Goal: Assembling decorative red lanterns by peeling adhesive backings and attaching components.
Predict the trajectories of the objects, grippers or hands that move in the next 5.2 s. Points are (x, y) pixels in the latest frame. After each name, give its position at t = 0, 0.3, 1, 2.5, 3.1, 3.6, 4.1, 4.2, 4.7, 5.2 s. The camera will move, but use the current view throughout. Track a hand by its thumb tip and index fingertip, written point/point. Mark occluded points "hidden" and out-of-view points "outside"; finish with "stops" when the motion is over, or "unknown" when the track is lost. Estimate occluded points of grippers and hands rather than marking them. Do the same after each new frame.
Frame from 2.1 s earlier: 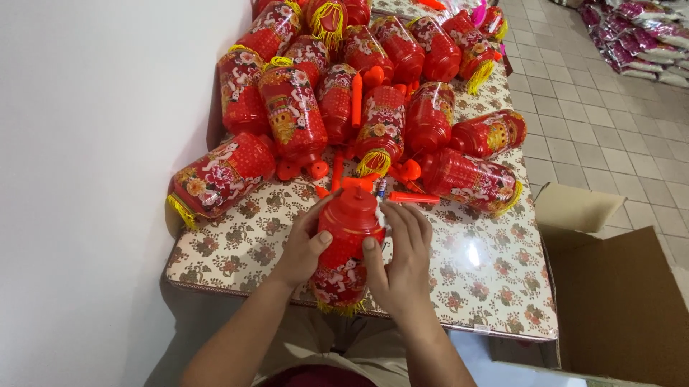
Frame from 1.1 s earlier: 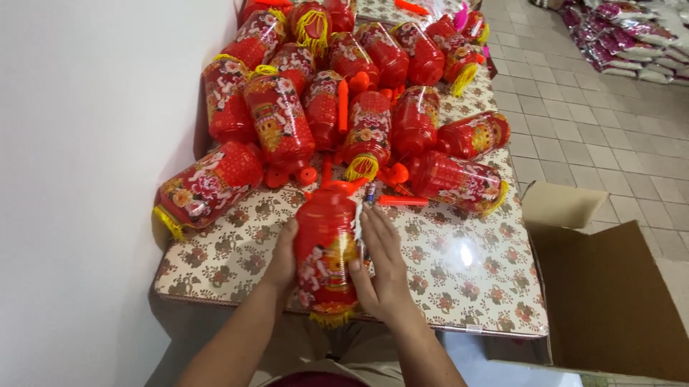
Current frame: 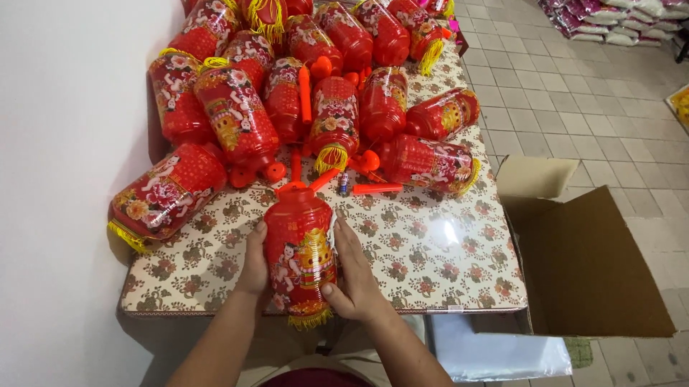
red decorative lantern with yellow tassel: (300, 254) (301, 254) (300, 254) (297, 251) (305, 247) (309, 252) (300, 248) (308, 251) (305, 238) (306, 243)
small white tissue wad: (333, 231) (333, 231) (333, 231) (330, 226) (338, 216) (344, 221) (334, 240) (341, 232) (326, 237) (325, 235)
left hand: (264, 221)/(303, 222) (264, 222)/(301, 220) (263, 221)/(303, 220) (258, 217)/(301, 222) (293, 241)/(310, 215) (286, 235)/(311, 215) (275, 229)/(300, 215) (287, 236)/(308, 212) (292, 247)/(284, 201) (301, 250)/(287, 203)
right hand: (324, 286)/(336, 226) (323, 286)/(336, 227) (324, 288)/(336, 227) (314, 285)/(334, 221) (306, 270)/(338, 211) (319, 265)/(345, 207) (309, 284)/(341, 228) (314, 273)/(336, 216) (305, 284)/(328, 226) (309, 272)/(330, 219)

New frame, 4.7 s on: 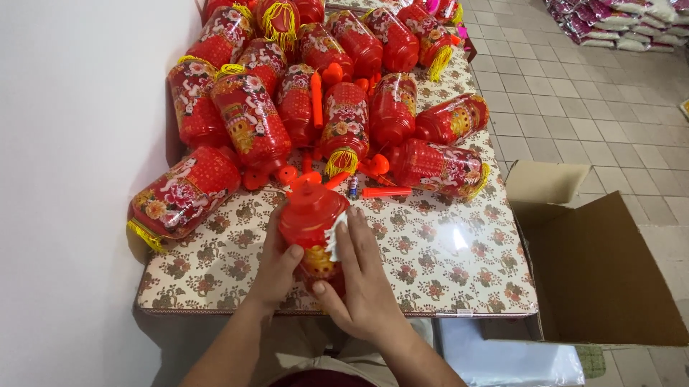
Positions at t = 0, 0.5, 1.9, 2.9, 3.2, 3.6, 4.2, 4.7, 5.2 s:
red decorative lantern with yellow tassel: (315, 236) (317, 242) (317, 256) (319, 261) (321, 263) (322, 264) (321, 263) (315, 255) (311, 251)
small white tissue wad: (336, 235) (336, 233) (345, 232) (374, 236) (359, 229) (368, 222) (354, 225) (320, 234) (330, 228)
left hand: (302, 246)/(295, 201) (311, 249)/(298, 204) (303, 246)/(312, 210) (291, 245)/(299, 210) (295, 244)/(305, 208) (299, 246)/(313, 210) (299, 248)/(312, 210) (301, 244)/(299, 209) (295, 245)/(302, 211)
right hand: (316, 281)/(339, 225) (320, 269)/(340, 217) (341, 247)/(340, 210) (382, 238)/(361, 218) (376, 244)/(354, 210) (375, 227)/(376, 209) (369, 228)/(354, 207) (325, 253)/(318, 233) (331, 255)/(329, 229)

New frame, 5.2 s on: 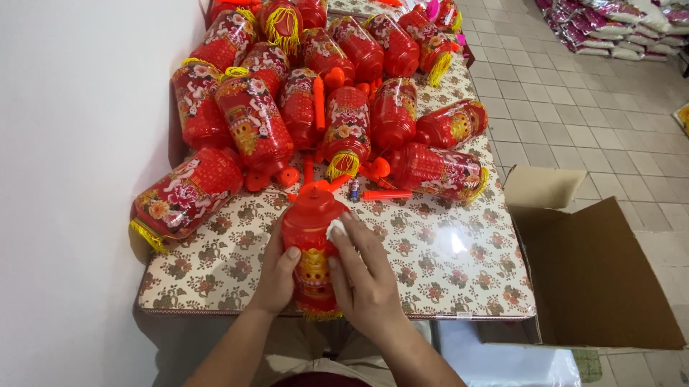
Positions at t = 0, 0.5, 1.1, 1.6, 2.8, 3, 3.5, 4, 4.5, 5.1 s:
red decorative lantern with yellow tassel: (314, 252) (314, 254) (316, 262) (315, 264) (316, 268) (315, 268) (320, 263) (319, 259) (321, 262) (313, 260)
small white tissue wad: (335, 229) (340, 226) (349, 222) (348, 221) (347, 218) (348, 219) (349, 222) (336, 235) (347, 230) (308, 276)
left hand: (299, 245)/(305, 212) (294, 242)/(307, 215) (304, 247)/(304, 208) (303, 248)/(300, 208) (300, 253)/(306, 216) (298, 249)/(310, 216) (302, 242)/(310, 204) (314, 249)/(306, 203) (305, 242)/(305, 205) (292, 237)/(298, 206)
right hand: (336, 256)/(334, 229) (338, 255)/(342, 225) (343, 255)/(354, 212) (352, 246)/(352, 221) (360, 241)/(351, 221) (358, 242)/(352, 221) (358, 239)/(352, 224) (348, 250)/(339, 242) (352, 248)/(350, 239) (324, 286)/(312, 284)

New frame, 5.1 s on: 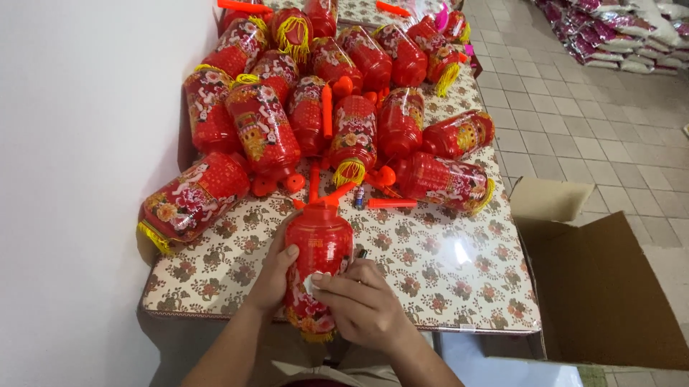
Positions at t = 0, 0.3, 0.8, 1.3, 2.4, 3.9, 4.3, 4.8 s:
small white tissue wad: (312, 284) (344, 235) (340, 240) (346, 237) (346, 243) (345, 242) (348, 241) (350, 231)
left hand: (297, 244)/(304, 213) (304, 252)/(307, 216) (303, 256)/(305, 217) (314, 264)/(310, 216) (311, 266)/(316, 219) (302, 255)/(311, 215) (312, 266)/(310, 215) (309, 258)/(307, 218)
right hand: (328, 294)/(316, 292) (353, 251)/(348, 234) (352, 258)/(341, 239) (353, 258)/(345, 236) (362, 252)/(348, 245) (356, 257)/(350, 244) (362, 257)/(353, 241) (359, 249)/(354, 231)

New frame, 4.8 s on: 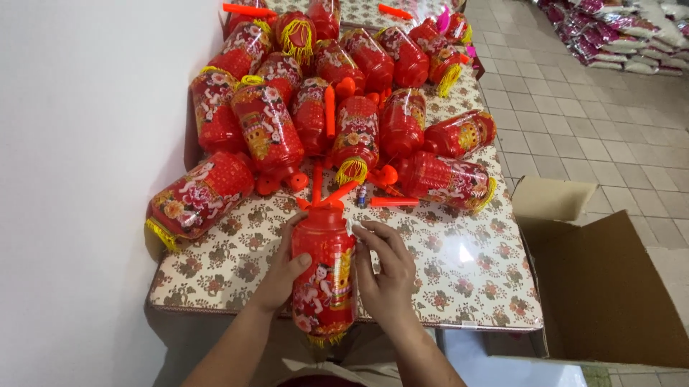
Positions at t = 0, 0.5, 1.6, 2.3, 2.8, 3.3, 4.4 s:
small white tissue wad: (352, 227) (355, 227) (355, 232) (358, 223) (338, 242) (343, 239) (339, 248)
right hand: (361, 244)/(356, 227) (367, 240)/(357, 228) (354, 244)/(357, 232) (364, 235)/(360, 220) (355, 249)/(339, 240) (353, 249)/(341, 236) (350, 258)/(346, 252)

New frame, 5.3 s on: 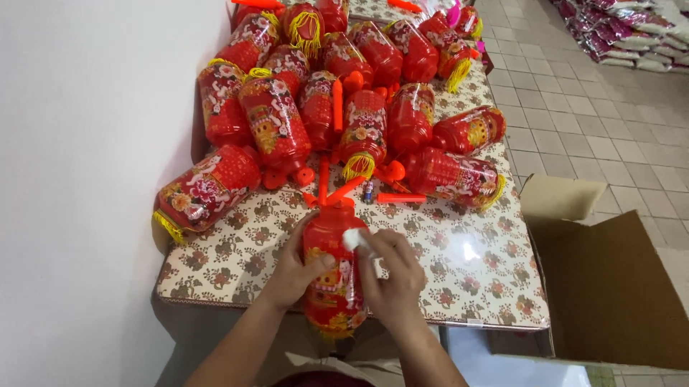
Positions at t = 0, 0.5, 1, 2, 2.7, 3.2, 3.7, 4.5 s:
small white tissue wad: (353, 240) (366, 238) (365, 233) (376, 240) (366, 228) (363, 232) (368, 231) (367, 239)
left hand: (333, 260)/(326, 213) (319, 248)/(315, 214) (325, 250)/(318, 211) (344, 264)/(327, 210) (341, 265)/(330, 213) (343, 273)/(326, 214) (341, 270)/(333, 216) (326, 256)/(320, 210)
right hand: (364, 247)/(364, 232) (371, 244)/(369, 229) (370, 241)/(367, 224) (376, 236)/(372, 227) (377, 230)/(371, 222) (371, 232)/(363, 222) (371, 232)/(369, 232) (374, 246)/(372, 245)

